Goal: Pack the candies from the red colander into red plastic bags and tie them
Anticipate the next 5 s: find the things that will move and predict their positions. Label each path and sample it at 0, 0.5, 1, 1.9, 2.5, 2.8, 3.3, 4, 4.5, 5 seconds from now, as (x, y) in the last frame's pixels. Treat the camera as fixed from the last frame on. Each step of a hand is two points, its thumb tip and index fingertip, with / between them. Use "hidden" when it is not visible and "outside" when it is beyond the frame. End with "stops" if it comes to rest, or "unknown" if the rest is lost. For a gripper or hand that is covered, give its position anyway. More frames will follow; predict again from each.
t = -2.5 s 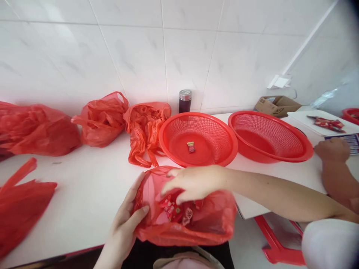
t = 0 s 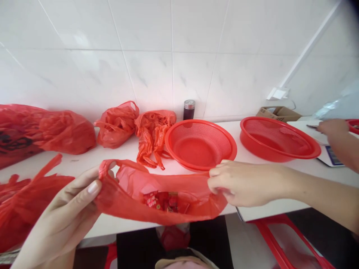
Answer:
red plastic bag: (163, 197) (156, 192) (162, 193) (147, 186) (158, 200) (150, 194) (149, 197) (156, 189) (153, 191) (147, 196)
left hand: (100, 181)/(103, 168) (104, 174)/(108, 159) (103, 154)/(115, 153) (153, 166)/(158, 169) (136, 174)/(145, 172) (105, 199)/(116, 200) (134, 178)/(140, 178) (145, 171)/(149, 170) (130, 183)/(133, 192) (104, 207)/(110, 215)
right hand: (232, 193)/(227, 201) (210, 154)/(204, 158) (193, 150)/(195, 149) (158, 154)/(153, 150) (156, 164)/(160, 173) unknown

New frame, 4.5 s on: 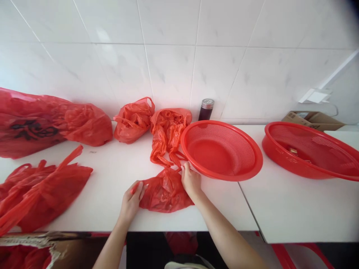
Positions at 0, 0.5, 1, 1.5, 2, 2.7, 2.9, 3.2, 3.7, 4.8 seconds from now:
red plastic bag: (166, 192) (160, 198) (165, 205) (94, 195) (57, 200) (51, 194) (50, 198) stops
tied red plastic bag: (20, 182) (20, 182) (20, 182) (20, 182) (20, 182) (20, 182) (20, 182) outside outside outside
left hand: (145, 182)/(147, 191) (120, 204)/(124, 214) (159, 189)/(162, 188) (106, 167)/(107, 166) (63, 202)/(53, 197) (49, 192)/(47, 190) (29, 182)/(26, 180) (16, 181)/(9, 182) (1, 177)/outside (17, 183)/(13, 183)
right hand: (184, 168)/(184, 168) (181, 169)/(179, 171) (184, 176)/(180, 176) (178, 178)/(177, 174) (175, 179)/(174, 177) stops

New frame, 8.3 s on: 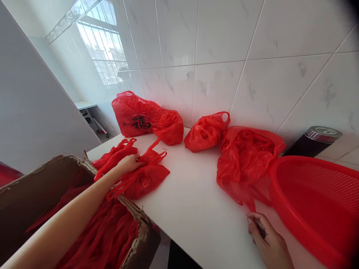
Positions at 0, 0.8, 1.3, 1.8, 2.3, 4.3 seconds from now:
red plastic bag: (146, 180) (146, 181) (139, 169) (146, 166) stops
red plastic bag: hidden hidden hidden (256, 174) (279, 217) (237, 227)
tied red plastic bag: (135, 166) (127, 158) (127, 158) (127, 158) hidden hidden
crumpled empty red plastic bag: (230, 178) (230, 178) (230, 178) (230, 178) (228, 166) hidden
left hand: (143, 160)/(139, 160) (145, 169)/(142, 169) (136, 161)/(133, 160) (212, 180)/(211, 172) (238, 176)/(237, 165) (244, 209)/(237, 198)
right hand: (248, 222)/(248, 221) (248, 222)/(247, 222) (249, 222)/(247, 222) (261, 223)/(251, 211) outside unknown

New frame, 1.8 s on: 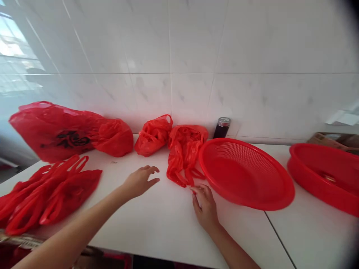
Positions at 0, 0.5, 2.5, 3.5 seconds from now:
red plastic bag: (190, 161) (200, 186) (180, 208) (203, 204)
red colander: (328, 178) (328, 178) (224, 187) (243, 171)
handful of wrapped candies: hidden hidden (297, 210) (271, 195)
handful of wrapped candies: hidden hidden (247, 221) (247, 195)
left hand: (157, 177)/(158, 171) (184, 166)/(183, 158) (181, 191)/(179, 185) (188, 212)/(188, 198)
right hand: (196, 196)/(190, 190) (208, 228)/(206, 233) (350, 262)/(356, 249) (202, 226)/(197, 214)

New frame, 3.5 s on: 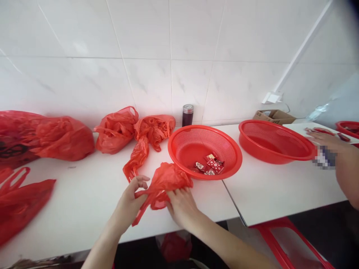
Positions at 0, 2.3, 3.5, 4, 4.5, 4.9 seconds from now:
red plastic bag: (165, 184) hidden hidden hidden (174, 202) (156, 200)
handful of wrapped candies: (214, 163) (215, 157) (180, 197) (180, 197) (180, 197) (161, 206)
handful of wrapped candies: (203, 169) (203, 169) (206, 167) (200, 164) (187, 160) (170, 189)
right hand: (167, 203)/(163, 194) (207, 151)/(206, 149) (208, 173)/(203, 165) (200, 173)/(193, 167) (186, 172)/(180, 161) (178, 205)/(166, 196)

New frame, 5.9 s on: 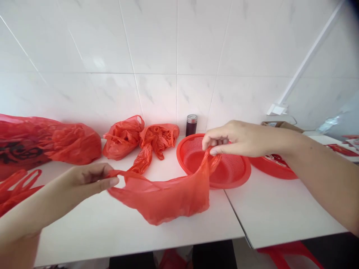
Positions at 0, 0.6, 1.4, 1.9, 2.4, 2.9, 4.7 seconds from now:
red plastic bag: (165, 196) (151, 199) (154, 188) (145, 204) (145, 204) (147, 191) (28, 225)
left hand: (115, 174)/(115, 168) (166, 151)/(166, 159) (142, 164)/(149, 165) (113, 205)/(124, 204) (126, 195)/(131, 196) (129, 183)/(130, 187) (53, 198)/(50, 195)
right hand: (213, 150)/(206, 153) (151, 141)/(140, 133) (152, 156)/(143, 155) (163, 163)/(162, 170) (152, 179)/(154, 181) (158, 169)/(160, 170) (164, 164)/(164, 162)

